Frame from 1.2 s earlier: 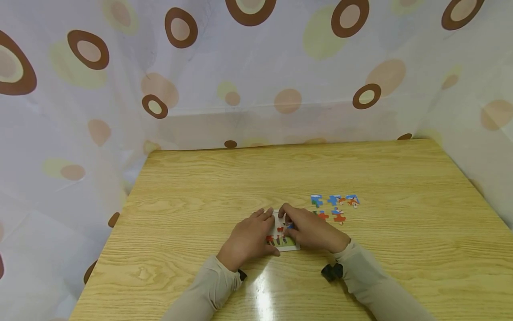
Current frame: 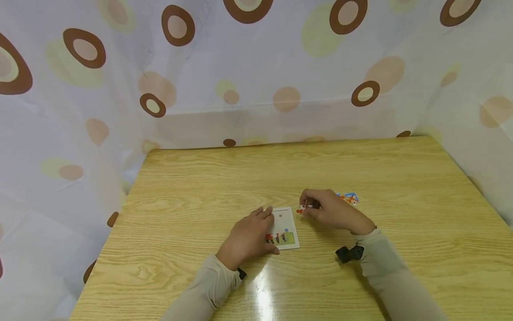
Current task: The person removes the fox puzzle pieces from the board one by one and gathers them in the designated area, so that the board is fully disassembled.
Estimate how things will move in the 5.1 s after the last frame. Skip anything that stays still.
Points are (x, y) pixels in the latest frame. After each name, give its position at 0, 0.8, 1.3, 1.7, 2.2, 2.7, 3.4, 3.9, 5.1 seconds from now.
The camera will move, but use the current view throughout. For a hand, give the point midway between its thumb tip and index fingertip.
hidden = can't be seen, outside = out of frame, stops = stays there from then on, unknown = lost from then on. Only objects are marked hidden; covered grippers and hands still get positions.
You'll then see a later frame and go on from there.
blue and orange puzzle piece: (305, 210) (346, 200) (358, 209) stops
right hand: (306, 208) (345, 198) (360, 206) (358, 207) (357, 207) (358, 207) (353, 201) (333, 204) (278, 227)

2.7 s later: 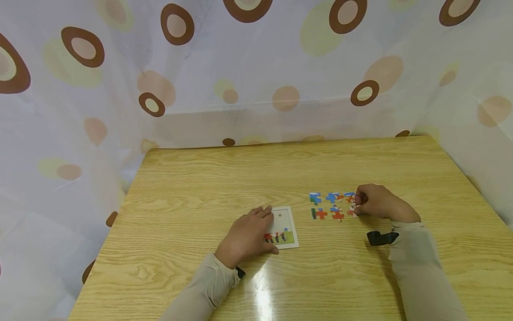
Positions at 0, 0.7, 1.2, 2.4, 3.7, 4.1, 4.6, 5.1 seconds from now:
white square puzzle board: (277, 228) (276, 229) (285, 224) stops
green puzzle piece with orange top: (267, 237) (267, 237) (267, 237) (273, 232) (274, 232) (284, 233) (309, 230) (325, 226)
left hand: (281, 230) (266, 229) (274, 224) stops
right hand: (357, 206) (352, 200) (333, 204) (278, 226) (280, 224) (289, 224) (312, 222) (326, 221)

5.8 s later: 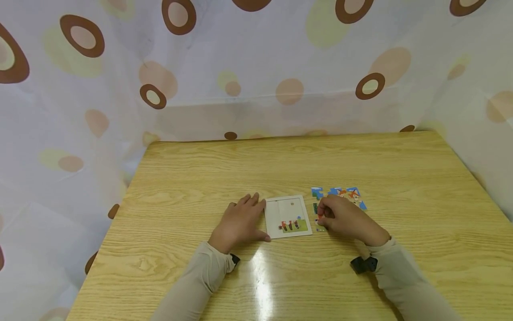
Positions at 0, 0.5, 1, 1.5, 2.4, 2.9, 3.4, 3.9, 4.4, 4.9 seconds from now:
puzzle piece with fox legs: (289, 226) (289, 226) (289, 226) (287, 224) (286, 224) (287, 224) (288, 217) (303, 216) (327, 214) (345, 215)
right hand: (322, 217) (311, 214) (294, 213) (285, 221) (288, 224) (289, 225) (288, 219) (302, 217) (325, 214) (342, 216)

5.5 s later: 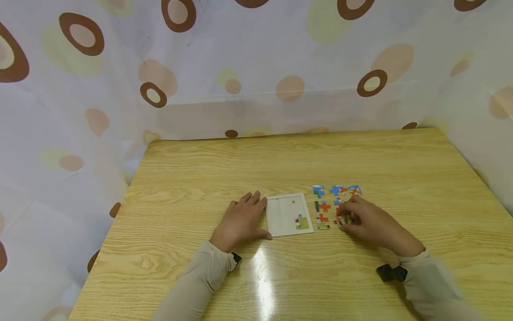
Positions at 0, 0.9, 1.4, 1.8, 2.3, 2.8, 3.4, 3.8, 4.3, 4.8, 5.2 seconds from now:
green puzzle piece with blue tab: (302, 222) (302, 222) (302, 222) (302, 222) (302, 222) (302, 221) (302, 222) (302, 222) (302, 220) (306, 221) (313, 218)
right hand: (341, 220) (339, 219) (324, 213) (308, 209) (301, 214) (302, 222) (302, 224) (303, 224) (301, 220) (304, 216) (310, 212)

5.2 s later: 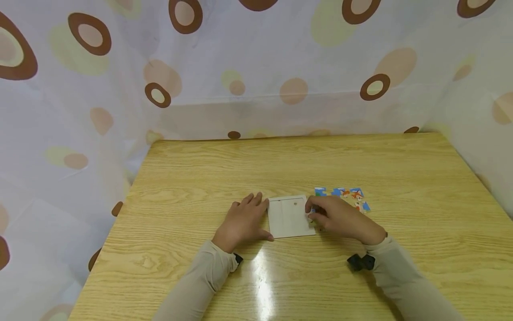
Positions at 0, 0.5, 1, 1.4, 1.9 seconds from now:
green puzzle piece with blue tab: (315, 220) (336, 217) (353, 217) (360, 221) hidden
right hand: (312, 213) (330, 212) (350, 210) (358, 215) unknown

